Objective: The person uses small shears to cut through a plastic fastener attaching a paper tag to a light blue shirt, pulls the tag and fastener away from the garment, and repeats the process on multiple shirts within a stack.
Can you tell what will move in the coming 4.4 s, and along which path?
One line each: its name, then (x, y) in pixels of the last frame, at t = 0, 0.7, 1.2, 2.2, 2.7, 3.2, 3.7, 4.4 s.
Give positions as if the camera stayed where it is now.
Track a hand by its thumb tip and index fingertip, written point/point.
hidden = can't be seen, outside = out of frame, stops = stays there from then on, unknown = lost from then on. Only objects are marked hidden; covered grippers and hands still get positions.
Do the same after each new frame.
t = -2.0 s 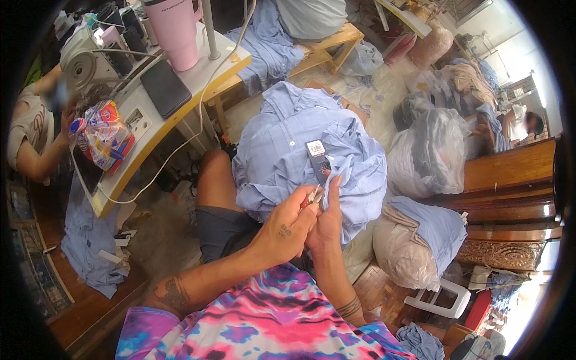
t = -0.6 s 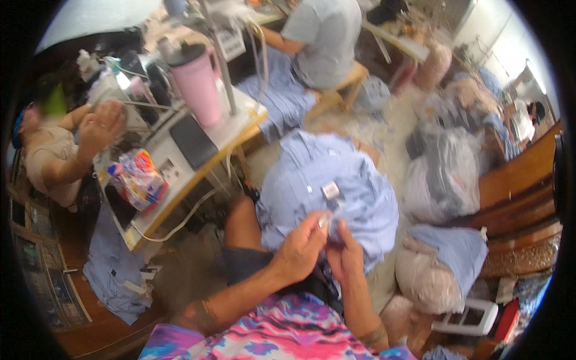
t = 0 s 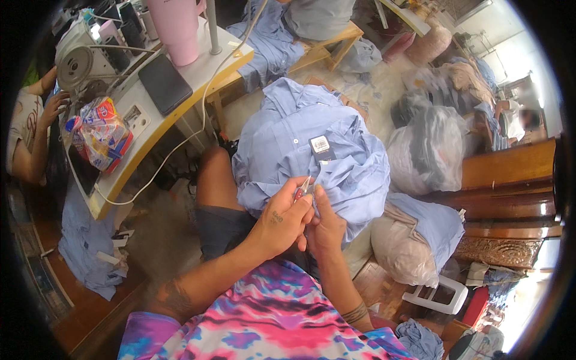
left hand: (310, 196)/(314, 184) (303, 198)/(305, 187) (301, 196)/(306, 190) (302, 203)/(301, 185) (301, 196)/(300, 182) (304, 193)/(308, 183) stops
right hand: (320, 190)/(312, 192) (314, 195)/(301, 206) (320, 193)/(311, 200) (326, 185)/(307, 179) (319, 182)/(301, 183) (321, 192)/(297, 201) (327, 180)/(312, 181) (324, 174)/(304, 194)

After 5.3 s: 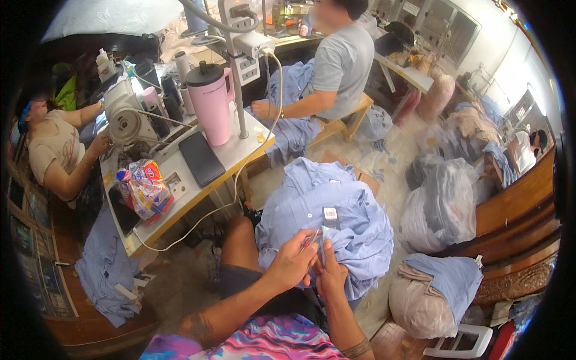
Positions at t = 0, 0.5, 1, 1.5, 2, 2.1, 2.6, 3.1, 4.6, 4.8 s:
left hand: (314, 246)/(319, 237) (317, 252)/(322, 241) (316, 253)/(316, 245) (316, 254)/(314, 245) (316, 253)/(313, 247) (316, 254)/(314, 248) (316, 251)/(323, 240) (322, 250)/(318, 253) (317, 255)/(314, 249) (318, 253)/(315, 244)
right hand: (326, 244)/(318, 249) (335, 242)/(324, 235) (329, 248)/(317, 237) (322, 256)/(315, 248) (324, 255)/(317, 245) (323, 255)/(320, 243) (321, 254)/(316, 251) (332, 254)/(326, 248) (334, 239)/(321, 236) (333, 239)/(319, 236)

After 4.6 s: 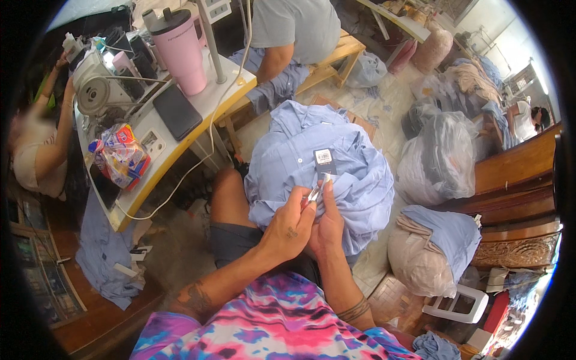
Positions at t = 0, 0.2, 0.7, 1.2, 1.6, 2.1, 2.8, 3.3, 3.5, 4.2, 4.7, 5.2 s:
small red-handled thread snips: (313, 194) (314, 192) (308, 191) (319, 183) (320, 192) (317, 191) (318, 190) (337, 185) (339, 176) (338, 179) (312, 117) (331, 149)
left hand: (312, 205)/(309, 198) (313, 202)/(309, 192) (313, 194)/(308, 188) (320, 189)/(319, 184) (322, 197)/(328, 185) (321, 195)/(321, 192) (320, 196)/(321, 196) (335, 192)/(329, 180) (336, 189)/(332, 178) (333, 185)/(328, 173) (318, 129)/(316, 128) (342, 156)/(339, 160)
right hand: (331, 186)/(316, 183) (330, 186)/(314, 183) (325, 189)/(309, 192) (332, 188)/(324, 188) (337, 186)/(326, 181) (335, 180)/(323, 182) (334, 181)/(323, 183) (351, 173)/(333, 175) (349, 168)/(333, 167) (347, 164)/(323, 180) (338, 171)/(325, 177) (347, 164)/(334, 165)

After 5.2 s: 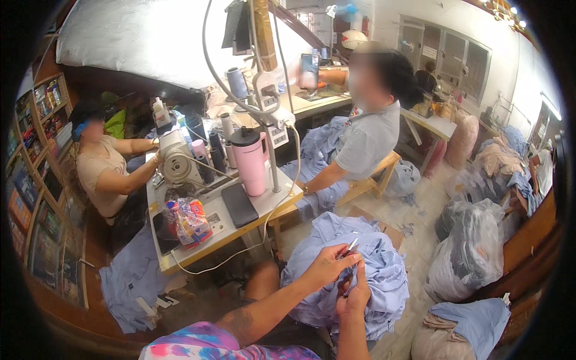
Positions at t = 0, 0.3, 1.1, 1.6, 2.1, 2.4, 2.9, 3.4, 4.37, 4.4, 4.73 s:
small red-handled thread snips: (348, 248) (334, 234) (342, 263) (325, 228) (272, 270) (222, 199) (208, 199) (221, 214) stops
light blue shirt with hang tag: (360, 274) (360, 276) (357, 272) (348, 282) (339, 280) (348, 284) (358, 281) (371, 281) (354, 282) (352, 281) (348, 267)
left hand: (359, 255)/(358, 258) (343, 241)/(344, 244) (346, 270)/(348, 265) (332, 236)/(337, 235) (276, 273)/(277, 268) (230, 209)/(220, 194) (223, 210)/(216, 198) (271, 240)/(268, 234) (360, 291)/(365, 281) (360, 290)/(363, 280) (341, 261)/(345, 254)
right hand: (365, 263)/(355, 263) (372, 249)/(363, 250) (362, 257)/(348, 259) (356, 267)/(349, 265) (364, 286)/(360, 271) (358, 290)/(373, 279) (372, 286)/(379, 283) (401, 258)/(396, 261) (389, 280)/(392, 276) (390, 276)/(393, 272) (376, 246)/(381, 240)

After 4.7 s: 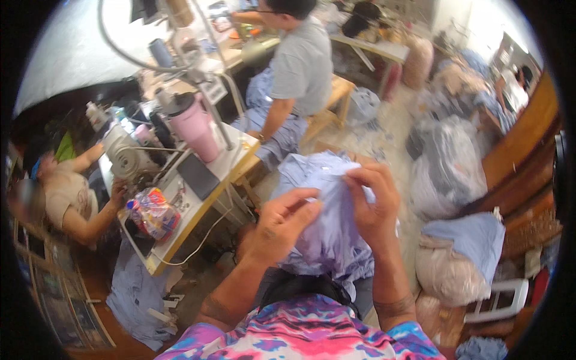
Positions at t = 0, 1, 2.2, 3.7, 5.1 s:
light blue shirt with hang tag: (328, 211) (345, 231) (335, 224) (346, 220) (344, 221)
left hand: (318, 207)/(321, 197) (322, 252)/(325, 245) (331, 248)/(338, 243) (337, 236)/(340, 232) (333, 233)/(337, 239)
right hand: (353, 182)/(357, 173) (344, 252)/(347, 247) (346, 243)/(347, 241) (355, 227)/(348, 228) (345, 242)/(344, 239)

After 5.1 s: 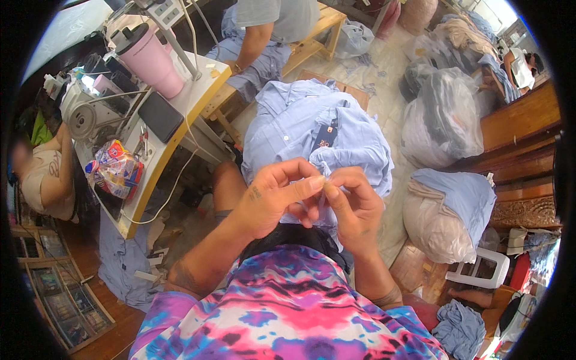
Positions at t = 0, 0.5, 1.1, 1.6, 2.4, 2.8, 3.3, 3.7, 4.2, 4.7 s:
light blue shirt with hang tag: (328, 162) (331, 165) (327, 169) (328, 171) (325, 173) (325, 171) (331, 174) (327, 176) (324, 175) (307, 170)
left hand: (315, 179)/(320, 185) (303, 173)/(313, 180) (321, 190)/(322, 195) (324, 203)/(325, 205) (326, 210)/(323, 212) (322, 207)/(319, 214) (325, 206)/(325, 216) (317, 209)/(316, 222) (305, 198)/(305, 209) (298, 199)/(300, 193)
right hand: (330, 189)/(329, 186) (354, 177)/(351, 175) (343, 197)/(345, 188) (341, 200)/(339, 200) (334, 203)/(332, 206) (330, 207)/(326, 211) (335, 205)/(329, 211) (327, 210)/(324, 219) (336, 198)/(335, 214) (331, 179)/(323, 179)

